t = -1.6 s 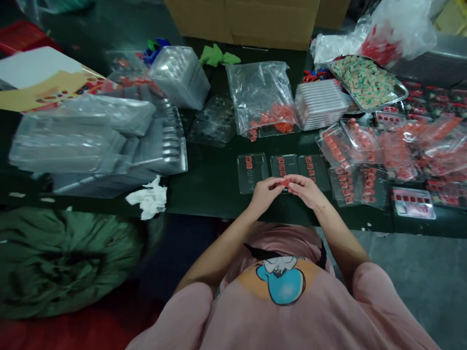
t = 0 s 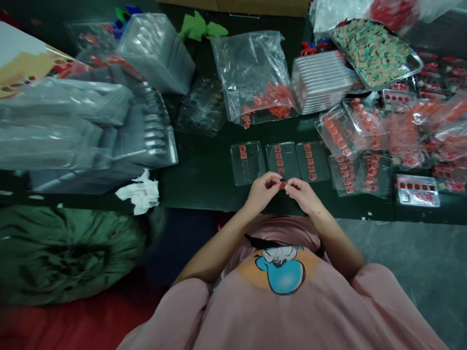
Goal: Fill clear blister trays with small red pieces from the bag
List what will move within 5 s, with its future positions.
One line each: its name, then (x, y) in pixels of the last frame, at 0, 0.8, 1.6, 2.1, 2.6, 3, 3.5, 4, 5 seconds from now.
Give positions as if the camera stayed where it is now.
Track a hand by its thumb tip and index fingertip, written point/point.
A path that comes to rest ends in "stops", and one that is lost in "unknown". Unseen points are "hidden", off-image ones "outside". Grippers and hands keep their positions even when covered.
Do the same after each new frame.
small red piece: (282, 185) (281, 174) (281, 181) (280, 185) (280, 185) (280, 185) (280, 185) (280, 185) hidden
small red piece: hidden hidden hidden hidden (238, 145) (237, 151) (238, 151) (246, 170) hidden
small red piece: hidden hidden hidden hidden (242, 134) (242, 134) (242, 134) (242, 134) (242, 160)
left hand: (281, 186)/(282, 181) (277, 174)/(284, 173) (237, 152)/(238, 143) (236, 137)/(238, 132) (235, 141)/(237, 141) (234, 149)/(230, 150) (238, 153)/(236, 151) (246, 173)/(251, 172) (238, 153)/(238, 158)
right hand: (284, 186)/(287, 189) (287, 179)/(281, 174) (286, 177)/(285, 178) (246, 130)/(240, 126) (238, 145)/(237, 142) (238, 156)/(232, 153) (244, 151)/(237, 148) (258, 153)/(254, 151) (242, 165)/(237, 161)

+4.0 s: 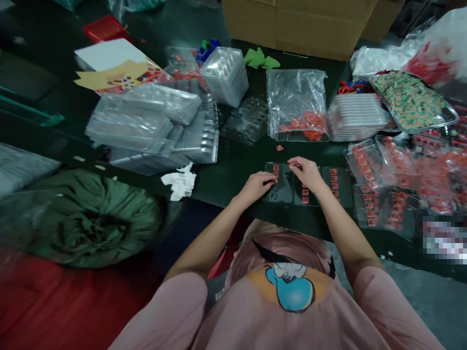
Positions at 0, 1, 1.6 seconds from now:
small red piece: (279, 148) (277, 170) (278, 181)
left hand: (274, 183)/(279, 182) (275, 164)/(273, 168) (278, 177)/(275, 176)
right hand: (290, 167)/(287, 164) (276, 175)/(273, 170) (279, 179)/(274, 179)

